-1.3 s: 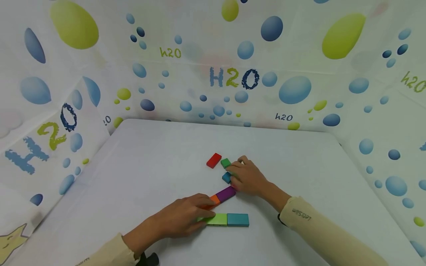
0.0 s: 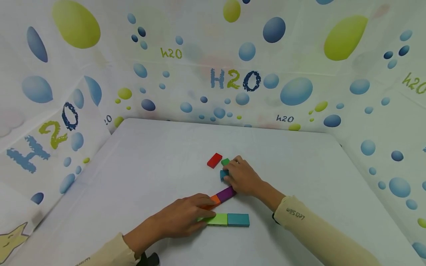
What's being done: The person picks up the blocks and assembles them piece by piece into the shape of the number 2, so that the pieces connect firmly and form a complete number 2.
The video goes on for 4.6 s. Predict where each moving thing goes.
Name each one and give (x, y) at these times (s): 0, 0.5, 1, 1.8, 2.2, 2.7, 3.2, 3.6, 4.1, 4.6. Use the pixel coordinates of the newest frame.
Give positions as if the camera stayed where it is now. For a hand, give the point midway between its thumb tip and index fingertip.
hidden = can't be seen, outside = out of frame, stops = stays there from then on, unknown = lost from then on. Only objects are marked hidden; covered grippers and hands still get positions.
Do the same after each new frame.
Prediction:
small blue square block: (224, 175) (228, 169) (235, 164) (237, 165) (237, 165) (236, 166) (235, 167) (234, 166) hidden hidden
right hand: (219, 174) (222, 168) (228, 164) (231, 165) (231, 164) (231, 164) (230, 164) (228, 160) (221, 160) (220, 159)

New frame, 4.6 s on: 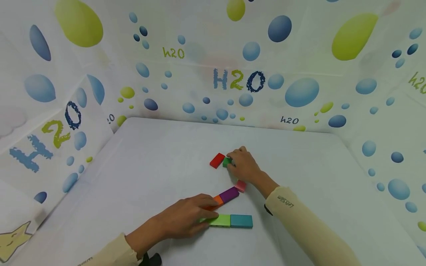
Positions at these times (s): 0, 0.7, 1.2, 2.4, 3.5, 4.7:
small dark green square block: (227, 162) (229, 161) (226, 163) (209, 172) stops
right hand: (223, 160) (225, 159) (221, 161) (210, 157) (218, 160) (222, 161)

